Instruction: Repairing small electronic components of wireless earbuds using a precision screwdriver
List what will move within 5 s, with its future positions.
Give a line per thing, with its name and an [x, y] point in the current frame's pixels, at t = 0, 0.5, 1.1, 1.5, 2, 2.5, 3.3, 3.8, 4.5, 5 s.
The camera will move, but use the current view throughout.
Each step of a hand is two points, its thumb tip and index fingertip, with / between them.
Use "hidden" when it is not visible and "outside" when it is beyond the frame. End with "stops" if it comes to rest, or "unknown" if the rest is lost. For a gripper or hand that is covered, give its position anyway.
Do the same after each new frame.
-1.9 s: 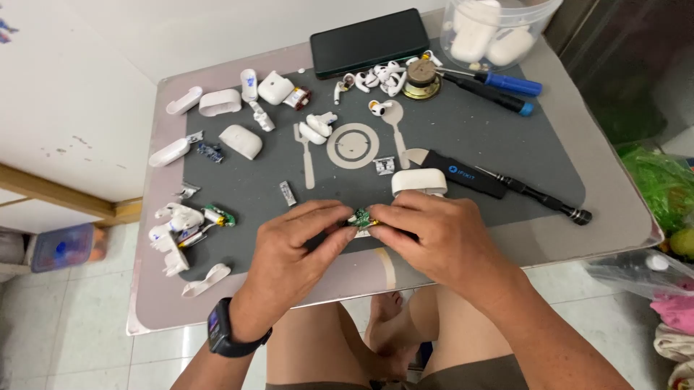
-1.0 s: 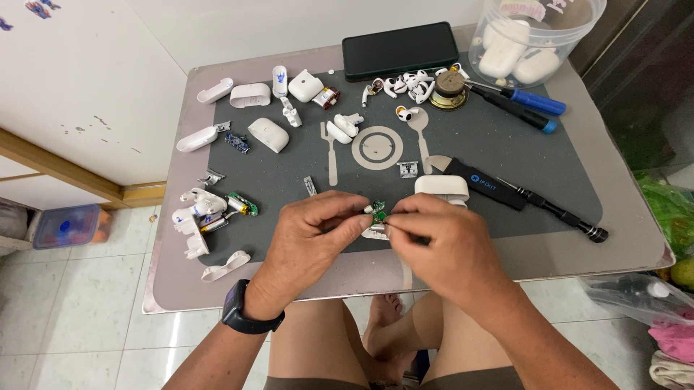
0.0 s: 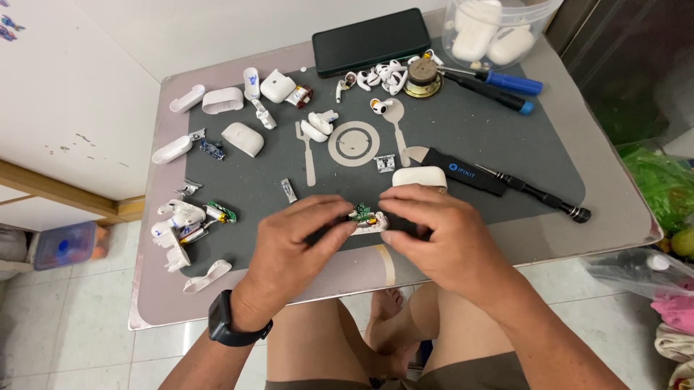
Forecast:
white inner housing of an earbud charging case: [370, 225] [370, 225] [369, 225] [370, 226] [364, 227] [372, 223] [373, 223] [363, 226] [359, 225] [354, 226]
left hand: [352, 224]/[353, 206] [355, 227]/[360, 213] [355, 225]/[365, 213] [358, 228]/[369, 216] [358, 221]/[362, 218] [368, 222]/[375, 213] [366, 225]/[369, 216] [341, 251]/[347, 212] [349, 244]/[349, 220] [347, 243]/[345, 216]
right hand: [390, 229]/[380, 203] [380, 221]/[374, 211] [381, 222]/[373, 212] [382, 221]/[373, 211] [380, 221]/[373, 209] [382, 221]/[374, 211] [383, 222]/[373, 213] [388, 225]/[371, 195] [378, 215]/[371, 214] [378, 219]/[363, 211]

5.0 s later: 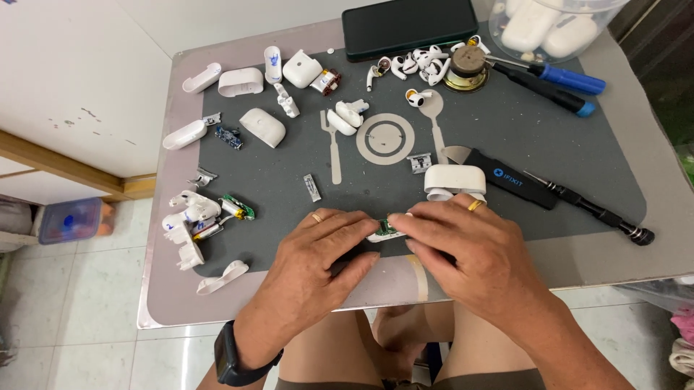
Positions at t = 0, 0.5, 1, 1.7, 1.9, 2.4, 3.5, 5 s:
small green circuit board: [386, 227] [384, 225] [383, 235] [385, 230] [384, 229] [389, 239] [385, 241] [404, 207]
white inner housing of an earbud charging case: [386, 234] [385, 232] [382, 237] [385, 241] [385, 241] [388, 249] [381, 250] [381, 239]
right hand: [413, 228]/[398, 219] [420, 222]/[394, 222] [409, 227]/[386, 224] [403, 230]/[381, 214] [399, 232]/[380, 204] [405, 236]/[387, 227] [401, 246]/[392, 231] [423, 228]/[415, 235]

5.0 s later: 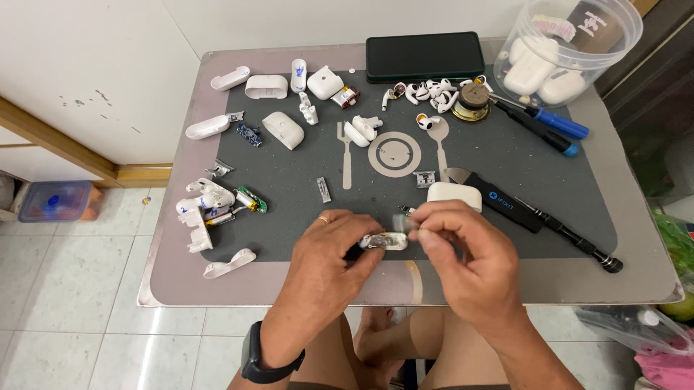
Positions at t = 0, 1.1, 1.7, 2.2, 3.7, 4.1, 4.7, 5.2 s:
small silver battery with yellow tape: [381, 241] [389, 222] [404, 234] [401, 239] [393, 238] [397, 236] [404, 248] [398, 240]
left hand: [379, 246]/[381, 233] [389, 218]/[388, 223] [390, 238]/[401, 220] [391, 238]/[395, 232] [394, 254]/[392, 207] [397, 254]/[410, 226] [396, 257]/[402, 239] [391, 248]/[394, 242]
right hand: [427, 232]/[419, 237] [422, 240]/[419, 223] [422, 229]/[402, 219] [412, 236]/[393, 234] [410, 243]/[410, 218] [411, 230]/[402, 226] [410, 252]/[409, 247] [403, 251]/[402, 226]

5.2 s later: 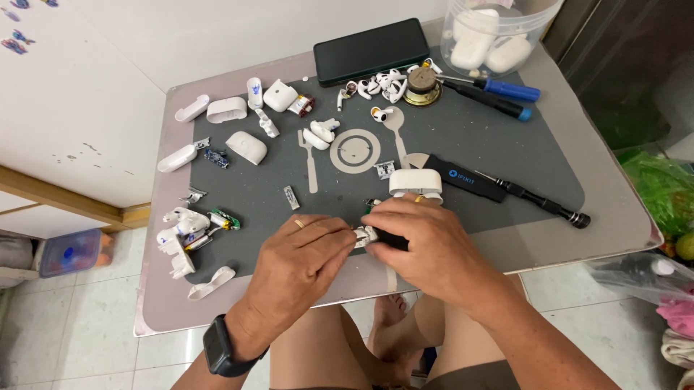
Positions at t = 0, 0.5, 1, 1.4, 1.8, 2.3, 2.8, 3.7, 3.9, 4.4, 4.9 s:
white inner housing of an earbud charging case: [363, 239] [363, 237] [368, 237] [364, 238] [366, 237] [367, 236] [364, 233] [345, 236] stops
small silver battery with yellow tape: [360, 232] [357, 229] [359, 230] [360, 231] [362, 230] hidden hidden [343, 233] stops
left hand: [351, 241]/[353, 234] [348, 240]/[353, 237] [336, 231]/[345, 238] [346, 223]/[340, 239] [359, 233]/[352, 235] [348, 227]/[342, 247] [349, 229]/[347, 234] [345, 239]/[341, 222] [345, 242]/[342, 220] [340, 240]/[341, 219] [343, 245]/[342, 223]
right hand: [371, 242]/[366, 218] [371, 236]/[363, 227] [372, 237]/[362, 228] [374, 235]/[365, 226] [373, 236]/[363, 228] [373, 235]/[363, 227] [375, 232]/[364, 225] [364, 214]/[366, 231] [354, 226]/[352, 228] [368, 242]/[350, 230] [356, 229]/[343, 220]

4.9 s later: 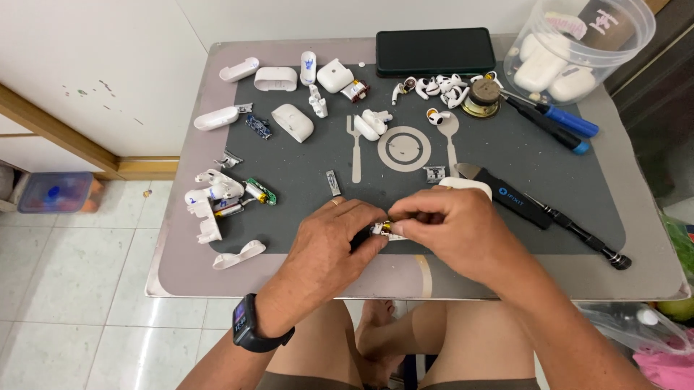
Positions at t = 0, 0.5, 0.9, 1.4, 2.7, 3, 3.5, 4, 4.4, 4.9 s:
small green circuit board: [422, 202] [422, 202] [422, 202] [421, 203] [409, 238] [408, 235] [410, 234] [405, 235] [398, 236] [396, 232]
white inner housing of an earbud charging case: [386, 233] [397, 232] [401, 235] [398, 239] [411, 242] [408, 240] [410, 240] [401, 241] stops
left hand: [383, 240]/[387, 217] [384, 238]/[395, 216] [386, 240]/[391, 224] [380, 245]/[390, 227] [399, 248]/[398, 240] [398, 245]/[398, 239] [401, 245]/[397, 241] [388, 260]/[393, 234] [385, 261]/[389, 220] [388, 241]/[393, 220]
right hand: [401, 227]/[389, 215] [416, 214]/[400, 207] [498, 233]/[497, 210] [443, 208]/[431, 195] [421, 249]/[412, 201] [424, 246]/[412, 212] [425, 240]/[413, 222] [427, 241]/[418, 218] [428, 235]/[411, 232] [410, 239]/[403, 217]

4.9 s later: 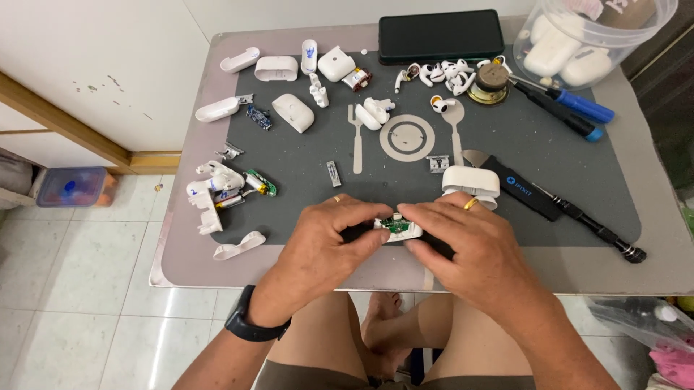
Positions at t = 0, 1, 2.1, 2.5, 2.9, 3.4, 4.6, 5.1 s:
small green circuit board: [395, 224] [403, 225] [408, 233] [411, 240] [412, 243] [412, 243] [407, 239] [402, 246]
white inner housing of an earbud charging case: [398, 232] [401, 235] [405, 243] [407, 249] [408, 251] [407, 251] [405, 247] [402, 240]
left hand: [386, 233]/[393, 212] [395, 241]/[396, 219] [396, 252]/[399, 226] [397, 257]/[398, 230] [397, 262]/[394, 234] [399, 259]/[394, 234] [401, 269]/[402, 215] [377, 243]/[396, 221]
right hand: [410, 232]/[403, 209] [409, 228]/[407, 212] [410, 235]/[413, 213] [410, 237]/[424, 231] [411, 240]/[423, 232] [410, 240]/[420, 231] [420, 237]/[415, 225] [424, 238]/[418, 232]

